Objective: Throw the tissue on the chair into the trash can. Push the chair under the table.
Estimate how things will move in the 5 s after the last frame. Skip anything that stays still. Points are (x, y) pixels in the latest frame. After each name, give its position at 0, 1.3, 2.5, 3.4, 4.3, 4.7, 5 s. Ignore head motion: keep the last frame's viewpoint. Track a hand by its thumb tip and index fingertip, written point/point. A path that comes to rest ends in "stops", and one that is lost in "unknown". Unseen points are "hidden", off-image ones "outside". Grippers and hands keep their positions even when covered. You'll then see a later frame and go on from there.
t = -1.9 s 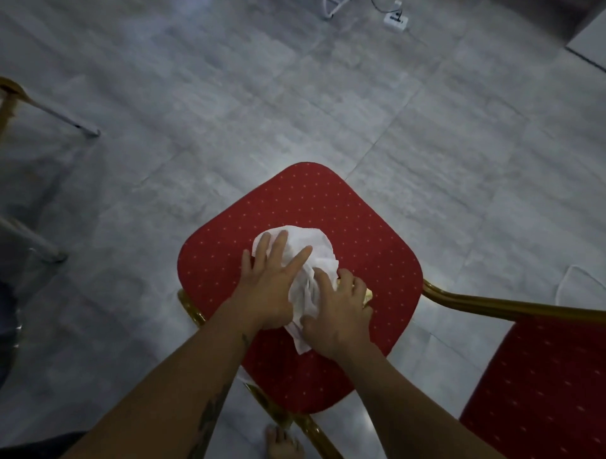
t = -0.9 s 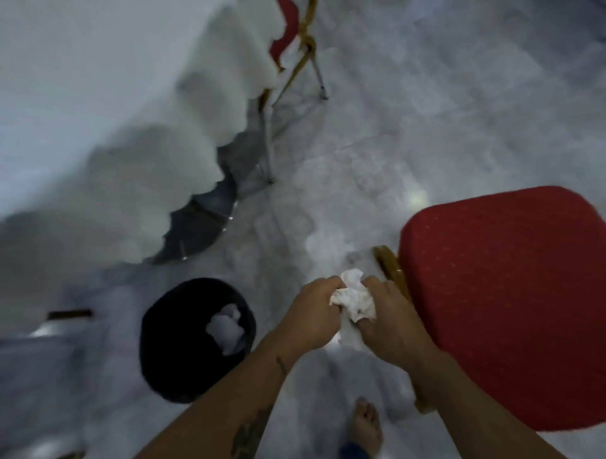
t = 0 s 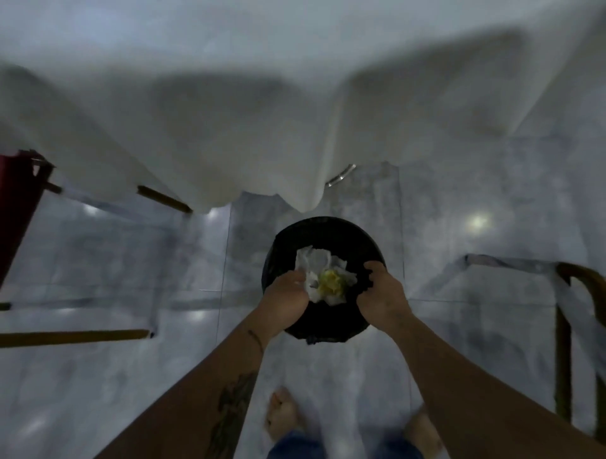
red chair with gold frame: (19, 222) outside outside outside outside outside (38, 302)

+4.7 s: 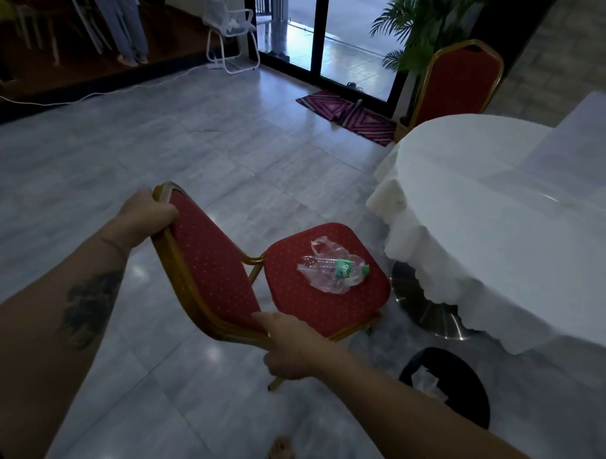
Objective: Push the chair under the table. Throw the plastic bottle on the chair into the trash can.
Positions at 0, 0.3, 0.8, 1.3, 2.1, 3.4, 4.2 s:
red chair with gold frame: (279, 279) (287, 292) stops
Sprite bottle with clear plastic bag: (334, 268) (334, 268) (334, 268) (327, 268) (377, 332) (438, 406) (438, 406)
left hand: (177, 216)/(158, 206) (258, 214)/(256, 189) (333, 283)/(323, 264) (339, 288)/(320, 279) (367, 334)/(377, 331) (425, 389)/(424, 379) (414, 280)/(418, 264)
right hand: (268, 356)/(253, 308) (350, 334)/(343, 300) (366, 294)/(375, 269) (342, 283)/(342, 255) (380, 347)/(388, 329) (456, 423)/(451, 412) (467, 317)/(457, 292)

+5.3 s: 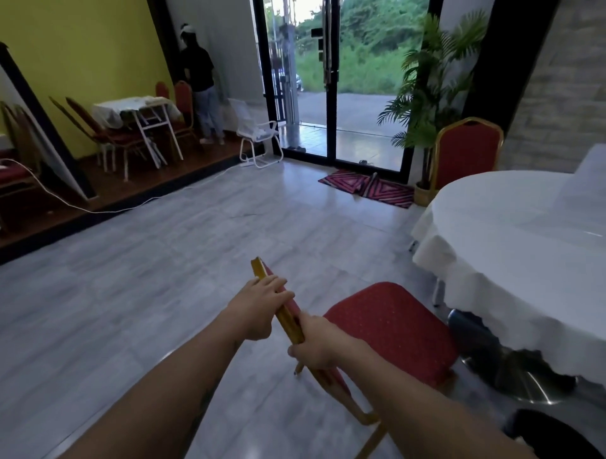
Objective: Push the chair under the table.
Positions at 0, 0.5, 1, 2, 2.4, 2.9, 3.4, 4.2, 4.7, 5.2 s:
red chair with gold frame: (365, 341) (355, 331) (389, 329) (423, 329) (431, 325) (428, 321) (460, 348) stops
left hand: (266, 318)/(294, 289) (275, 286)/(290, 289) (318, 291)/(322, 289) (379, 275)/(386, 270) (396, 267)/(403, 265) (399, 270)/(412, 264) (502, 282)/(518, 274) outside unknown
right hand: (288, 350)/(295, 321) (296, 336)/(299, 325) (334, 328)/(338, 321) (402, 309)/(405, 307) (425, 306)/(425, 300) (427, 307)/(430, 301) (531, 316)/(539, 309) unknown

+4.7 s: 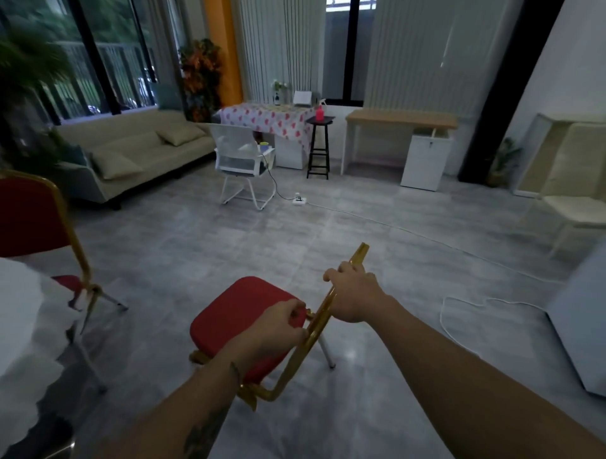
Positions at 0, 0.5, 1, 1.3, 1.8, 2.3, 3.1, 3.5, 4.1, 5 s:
red chair with gold frame and pale legs: (275, 336) (292, 302) (317, 288) (328, 281) (315, 273) (299, 263) (264, 250) (233, 249) (203, 248) (185, 244)
left hand: (306, 330)/(305, 301) (340, 312)/(342, 295) (343, 305)/(340, 293) (338, 303)/(336, 298) (321, 289)/(315, 292) (307, 283)/(304, 285) (277, 267)/(274, 265) (243, 259)/(232, 262) (214, 266)/(213, 267) (199, 263)/(193, 264)
right hand: (324, 305)/(325, 274) (359, 273)/(349, 255) (358, 267)/(351, 251) (353, 266)/(345, 254) (344, 239)/(338, 221) (307, 238)/(306, 243) (258, 225)/(260, 236) (249, 224)/(227, 216) (210, 232)/(205, 224) (190, 232)/(184, 226)

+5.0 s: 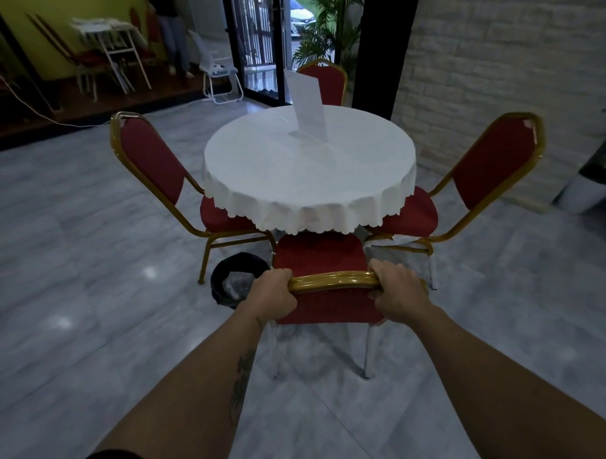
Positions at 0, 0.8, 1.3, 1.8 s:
red chair with gold frame and pale legs: (327, 282) (321, 259) (327, 260) (308, 269)
left hand: (287, 300)/(292, 293) (291, 272)/(293, 265) (294, 273)/(299, 266) (292, 246)/(299, 236)
right hand: (371, 293)/(372, 281) (370, 268)/(369, 258) (375, 268)/(372, 259) (324, 251)/(342, 238)

